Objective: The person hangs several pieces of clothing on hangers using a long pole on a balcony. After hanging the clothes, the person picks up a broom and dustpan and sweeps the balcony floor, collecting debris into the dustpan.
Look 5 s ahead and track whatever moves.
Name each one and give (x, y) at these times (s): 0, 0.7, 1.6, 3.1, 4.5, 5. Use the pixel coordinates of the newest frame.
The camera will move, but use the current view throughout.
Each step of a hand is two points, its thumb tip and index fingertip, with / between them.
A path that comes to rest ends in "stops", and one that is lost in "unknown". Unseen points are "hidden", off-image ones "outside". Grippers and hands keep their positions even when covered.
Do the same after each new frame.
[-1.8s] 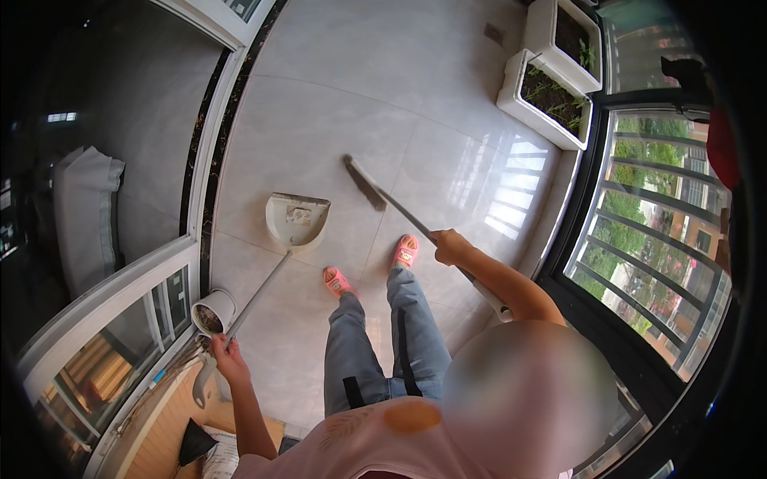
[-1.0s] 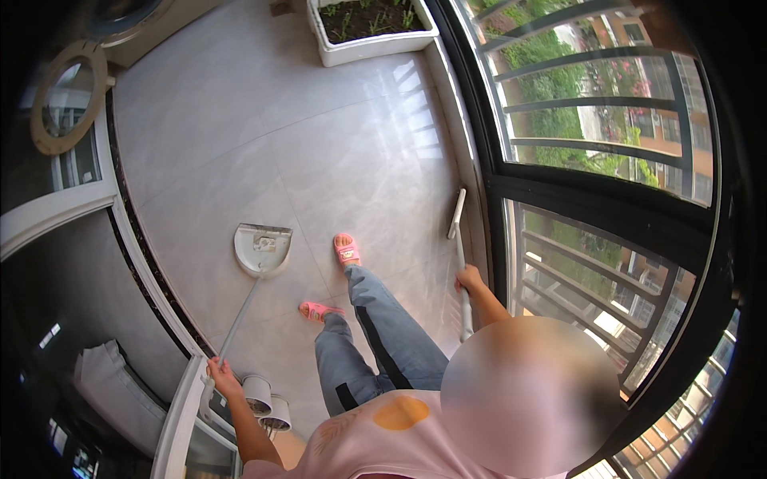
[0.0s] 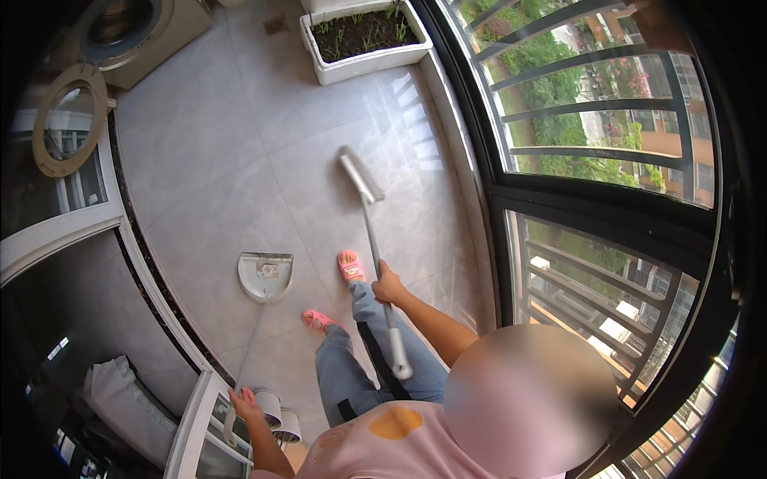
grey long-handled broom: (373, 242) (445, 160) (416, 141) (323, 216) (306, 215) (333, 208)
white long-handled dustpan: (265, 280) (265, 280) (265, 280) (265, 280) (259, 281) (262, 263)
left hand: (227, 389)/(231, 388) (273, 390)/(274, 387) (292, 384)/(292, 381) (303, 389)/(305, 385) (229, 380)/(235, 375) (225, 343)/(230, 342)
right hand: (381, 278)/(387, 256) (456, 181)/(451, 175) (421, 170)/(422, 161) (337, 251)/(341, 229) (369, 222)/(359, 216) (392, 240)/(395, 230)

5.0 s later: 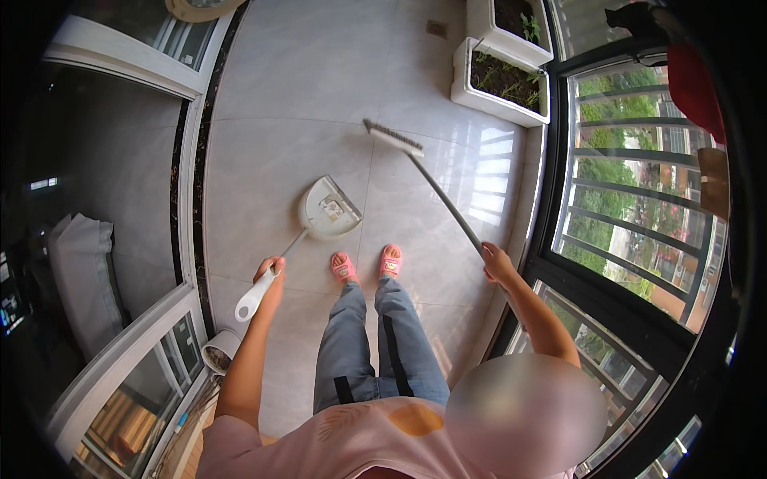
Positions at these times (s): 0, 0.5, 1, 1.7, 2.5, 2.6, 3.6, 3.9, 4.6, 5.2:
grey long-handled broom: (445, 200) (386, 240) (428, 244) (385, 283) (339, 325) (336, 326) (302, 336) (316, 343) (413, 264) (293, 101)
white long-handled dustpan: (326, 212) (337, 202) (319, 215) (305, 228) (295, 255) (296, 253) (297, 262) (290, 256) (266, 216) (237, 184)
left hand: (280, 259)/(281, 261) (289, 221)/(289, 229) (269, 237)/(268, 244) (249, 266)/(249, 269) (252, 305)/(255, 306) (252, 304)/(253, 304) (239, 318)/(240, 315) (220, 324)/(224, 322) (196, 302)/(203, 303) (172, 267)/(181, 267)
right hand: (480, 250)/(482, 244) (396, 286)/(400, 285) (432, 296)/(439, 288) (391, 337)/(399, 324) (346, 354)/(347, 351) (348, 357)/(347, 354) (309, 372)/(312, 362) (325, 387)/(326, 385) (417, 308)/(420, 310) (310, 135)/(313, 130)

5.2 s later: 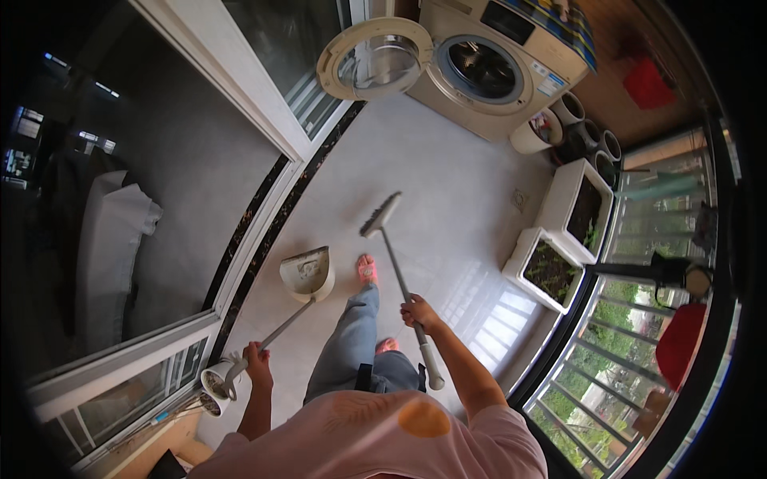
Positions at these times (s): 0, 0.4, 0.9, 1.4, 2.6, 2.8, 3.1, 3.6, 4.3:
grey long-handled broom: (397, 268) (345, 213) (411, 140) (448, 131) (552, 209) (573, 209) (606, 198) (635, 171) (623, 166)
white long-handled dustpan: (308, 277) (302, 226) (336, 195) (388, 158) (508, 152) (542, 153) (591, 148) (638, 106) (636, 90)
left hand: (248, 344)/(255, 345) (239, 314)/(246, 316) (279, 277)/(287, 280) (323, 220)/(329, 224) (476, 154)/(472, 159) (512, 154)/(509, 159) (563, 142)/(562, 147) (622, 106)/(616, 104) (634, 118)/(629, 111)
right hand: (400, 306)/(401, 299) (359, 236)/(358, 232) (418, 159)/(415, 157) (459, 148)/(456, 149) (555, 233)/(553, 233) (577, 241)/(577, 241) (610, 242)/(609, 241) (636, 216)/(634, 221) (627, 201)/(628, 194)

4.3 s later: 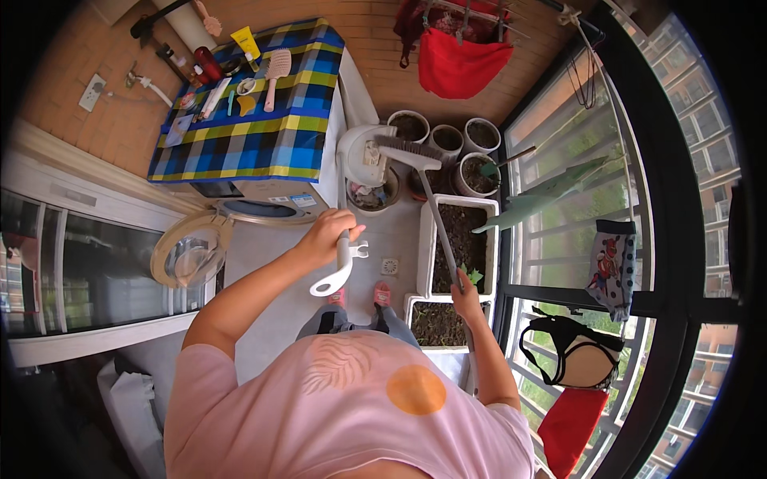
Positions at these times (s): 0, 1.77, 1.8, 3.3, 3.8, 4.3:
grey long-handled broom: (441, 231) (421, 223) (421, 222) (429, 248) (449, 259) (416, 289)
white long-handled dustpan: (362, 158) (395, 147) (395, 147) (396, 143) (411, 168) (271, 349)
left hand: (361, 230)/(343, 233) (386, 232)/(376, 230) (386, 231)/(376, 229) (394, 230)/(386, 227) (418, 236)/(396, 240) (281, 370)/(284, 382)
right hand: (453, 285)/(459, 267) (440, 271)/(440, 256) (442, 272)/(442, 257) (441, 289)/(443, 277) (473, 308)/(472, 293) (452, 311)/(448, 298)

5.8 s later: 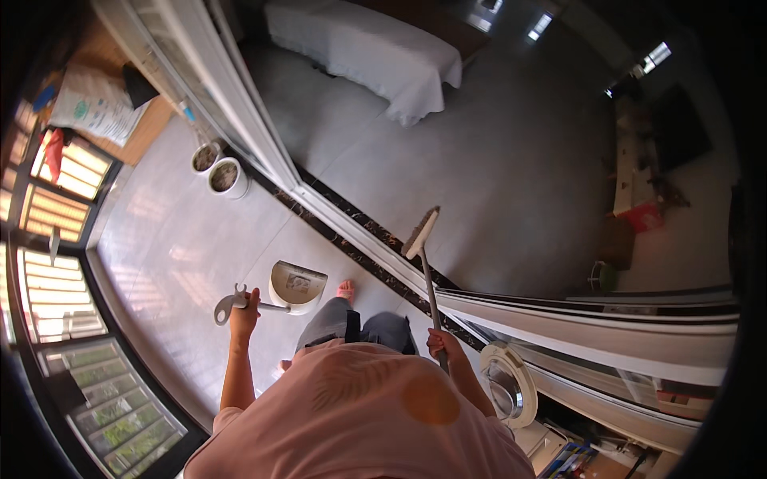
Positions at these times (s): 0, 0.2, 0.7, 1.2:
grey long-handled broom: (431, 293) (465, 267) (520, 188) (543, 166)
white long-handled dustpan: (295, 290) (330, 232) (418, 131) (464, 116)
left hand: (257, 289)/(257, 300) (295, 223)/(289, 238) (387, 118)/(381, 127) (438, 91)/(434, 96)
right hand: (432, 327)/(442, 335) (460, 294)/(469, 302) (516, 197)/(523, 204) (539, 173)/(544, 175)

